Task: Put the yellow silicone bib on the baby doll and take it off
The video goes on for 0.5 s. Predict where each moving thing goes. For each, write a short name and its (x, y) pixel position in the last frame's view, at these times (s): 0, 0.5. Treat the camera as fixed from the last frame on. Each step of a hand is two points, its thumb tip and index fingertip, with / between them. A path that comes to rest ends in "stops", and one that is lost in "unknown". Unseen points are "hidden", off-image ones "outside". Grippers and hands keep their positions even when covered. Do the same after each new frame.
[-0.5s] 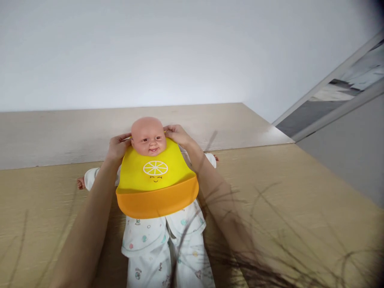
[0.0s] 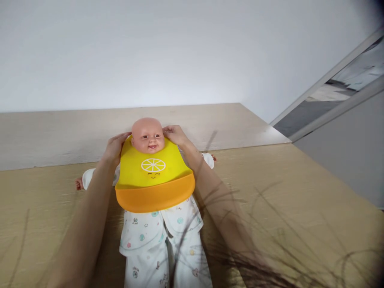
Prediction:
left hand: (131, 135)/(134, 134) (117, 128)/(137, 135)

